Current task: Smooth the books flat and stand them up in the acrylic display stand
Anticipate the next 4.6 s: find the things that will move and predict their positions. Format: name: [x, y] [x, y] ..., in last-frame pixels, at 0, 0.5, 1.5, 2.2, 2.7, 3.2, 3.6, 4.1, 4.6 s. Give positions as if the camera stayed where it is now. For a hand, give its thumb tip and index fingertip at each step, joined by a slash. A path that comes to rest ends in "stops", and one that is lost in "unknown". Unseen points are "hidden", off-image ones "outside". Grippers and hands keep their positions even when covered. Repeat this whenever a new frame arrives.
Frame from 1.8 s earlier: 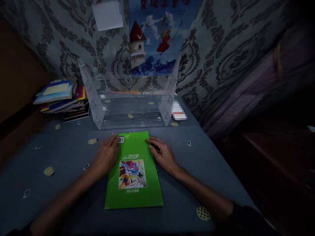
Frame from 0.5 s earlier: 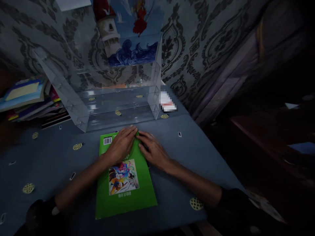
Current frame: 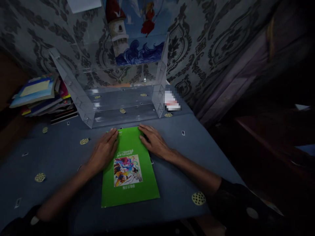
green Journey to the West picture book: [128, 164] [128, 163] [118, 167] [119, 155] stops
left hand: [117, 141]/[120, 131] [126, 141]/[129, 131] [133, 137]/[137, 131] [127, 128]/[131, 124] [129, 130]/[132, 124] [133, 136]/[137, 128] [134, 139]/[139, 131] [135, 144]/[140, 137] [135, 153]/[141, 144]
right hand: [140, 136]/[135, 128] [144, 131]/[136, 125] [145, 139]/[141, 131] [141, 132]/[136, 127] [139, 134]/[133, 128] [139, 137]/[135, 128] [139, 141]/[134, 131] [140, 149]/[135, 138] [141, 157]/[135, 147]

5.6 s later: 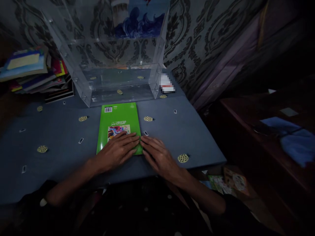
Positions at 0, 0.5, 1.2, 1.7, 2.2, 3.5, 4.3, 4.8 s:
left hand: [136, 150]/[142, 141] [135, 160]/[141, 151] [131, 168]/[139, 156] [124, 172]/[132, 157] [117, 173]/[123, 158] [99, 152]/[104, 143] [104, 118]/[108, 115] [105, 112]/[109, 108]
right hand: [144, 150]/[136, 141] [146, 158]/[135, 149] [145, 164]/[133, 156] [140, 164]/[129, 159] [127, 165]/[114, 160] [104, 147]/[96, 142] [106, 115]/[99, 111] [120, 113]/[114, 108]

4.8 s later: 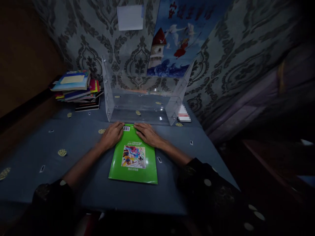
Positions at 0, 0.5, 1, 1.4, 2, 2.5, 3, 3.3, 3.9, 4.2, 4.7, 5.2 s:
green Journey to the West picture book: [134, 151] [140, 176] [141, 180] [140, 180] [140, 182] [140, 192] [142, 153] [142, 161] [140, 160] stops
left hand: [122, 129]/[126, 125] [124, 145]/[128, 139] [130, 150]/[132, 141] [142, 153]/[144, 141] [141, 151]/[145, 141] [141, 157]/[143, 145] [106, 123]/[127, 130] [123, 133]/[123, 126] [123, 139]/[125, 132] [124, 137]/[126, 130] [127, 136]/[129, 129] [141, 137]/[143, 131]
right hand: [136, 132]/[131, 127] [142, 151]/[137, 142] [142, 154]/[140, 141] [142, 153]/[141, 139] outside/[152, 189] [165, 220]/[150, 211] [168, 147]/[163, 142] [155, 124]/[152, 125] [150, 140]/[148, 131] [150, 138]/[149, 129] stops

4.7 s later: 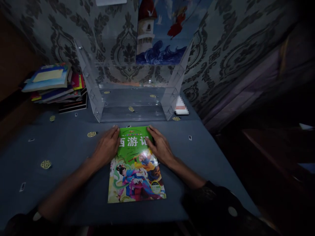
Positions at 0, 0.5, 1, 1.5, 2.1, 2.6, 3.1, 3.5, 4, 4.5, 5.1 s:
green Journey to the West picture book: [136, 162] [136, 162] [136, 162] [136, 162] [136, 162] [136, 162] [133, 156] [133, 155] stops
left hand: [119, 138]/[122, 130] [135, 138]/[137, 130] [145, 137]/[149, 128] [146, 135]/[151, 129] [147, 138]/[153, 132] [147, 140]/[153, 135] [146, 140]/[152, 134] [148, 147]/[154, 141] [149, 157]/[155, 150] [152, 166]/[157, 160] [153, 185]/[160, 177]
right hand: [146, 138]/[145, 127] [147, 137]/[143, 127] [151, 137]/[148, 130] [153, 143]/[149, 138] [152, 149]/[149, 140] [157, 199]/[159, 163] [154, 190]/[156, 160] [156, 188]/[157, 163] [157, 188]/[155, 168] [160, 190]/[153, 179] [163, 194]/[154, 184]

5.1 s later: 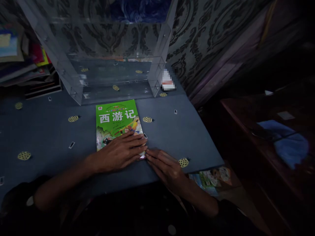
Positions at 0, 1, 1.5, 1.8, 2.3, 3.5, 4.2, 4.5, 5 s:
green Journey to the West picture book: [120, 132] [120, 132] [120, 132] [120, 132] [120, 132] [120, 134] [113, 141] [115, 137] [117, 137]
left hand: [141, 156]/[148, 149] [135, 165]/[144, 159] [123, 171]/[134, 162] [110, 174]/[122, 166] [95, 178]/[108, 169] [101, 163]/[107, 153] [143, 129]/[138, 122] [140, 124]/[139, 121] [142, 123]/[137, 122]
right hand: [150, 161]/[142, 154] [152, 165]/[143, 159] [152, 165]/[142, 160] [151, 165]/[140, 161] [146, 167]/[137, 163] [128, 111]/[126, 104] [152, 111]/[144, 108] [154, 111]/[145, 107] [154, 109]/[146, 105]

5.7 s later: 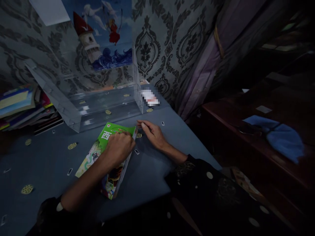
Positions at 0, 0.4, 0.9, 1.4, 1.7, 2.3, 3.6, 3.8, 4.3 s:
left hand: [131, 137]/[127, 140] [133, 147]/[128, 140] [113, 184]/[118, 167] [123, 177]/[125, 167] [122, 176]/[125, 168] [125, 178]/[127, 165] [104, 138]/[100, 130] [105, 139]/[104, 130] [110, 139]/[111, 130]
right hand: [141, 124]/[135, 121] [135, 131]/[131, 131] [123, 132]/[119, 130] [123, 151]/[119, 141] [126, 158]/[120, 148] [129, 173]/[121, 148] [117, 135]/[116, 124] [115, 138]/[115, 127] [114, 139]/[114, 128]

